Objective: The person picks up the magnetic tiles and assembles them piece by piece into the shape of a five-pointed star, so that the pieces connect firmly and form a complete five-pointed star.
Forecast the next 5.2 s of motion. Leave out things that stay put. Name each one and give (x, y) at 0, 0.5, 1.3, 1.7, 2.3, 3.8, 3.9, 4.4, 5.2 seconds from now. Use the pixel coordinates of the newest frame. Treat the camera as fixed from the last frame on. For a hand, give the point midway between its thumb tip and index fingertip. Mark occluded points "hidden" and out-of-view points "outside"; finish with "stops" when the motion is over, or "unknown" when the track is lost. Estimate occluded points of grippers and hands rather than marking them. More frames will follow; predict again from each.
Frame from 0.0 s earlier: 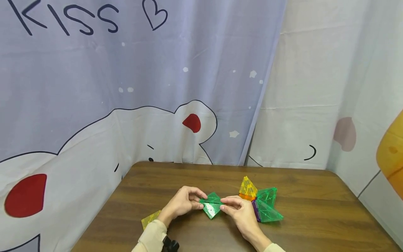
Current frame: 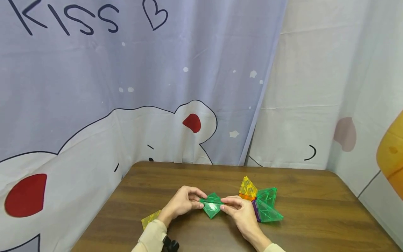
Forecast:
green magnetic tile piece: (212, 205) (213, 201) (214, 202) (214, 203) (214, 203) (222, 200) (223, 199) (224, 199) (225, 196)
multicolored magnetic tile star assembly: (258, 202) (258, 202) (258, 202) (258, 202) (258, 202) (245, 202) stops
left hand: (203, 200) (202, 192) (203, 195) (204, 196) (203, 196) (212, 191) (213, 191) (215, 190) (217, 194)
right hand: (218, 202) (220, 200) (221, 200) (220, 201) (250, 173) (251, 192) stops

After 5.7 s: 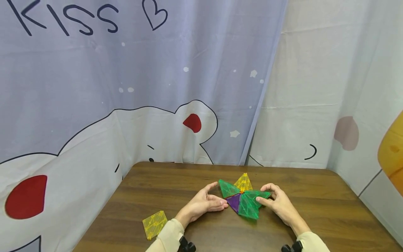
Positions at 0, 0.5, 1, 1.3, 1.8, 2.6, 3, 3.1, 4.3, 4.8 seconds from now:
yellow magnetic tile piece: (155, 225) (155, 225) (155, 225) (155, 225) (158, 224) (165, 219) (184, 217) (186, 217) (202, 214) (203, 211)
left hand: (218, 191) (219, 193) (185, 188) (165, 193) (156, 211) (163, 218) (177, 216) (180, 216) (192, 209) (192, 205)
right hand: (255, 193) (256, 192) (254, 172) (240, 171) (209, 193) (205, 202) (205, 204) (205, 204) (205, 207) (207, 203)

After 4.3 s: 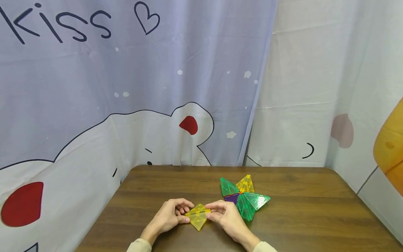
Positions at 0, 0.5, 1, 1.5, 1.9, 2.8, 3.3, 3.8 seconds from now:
yellow magnetic tile piece: (198, 216) (199, 214) (198, 214) (199, 214) (199, 213) (207, 206) (219, 201) hidden
left hand: (191, 212) (190, 207) (188, 206) (188, 206) (188, 206) (197, 201) (208, 196) unknown
right hand: (203, 209) (205, 205) (205, 208) (209, 193) (248, 168) (252, 193) (249, 194) unknown

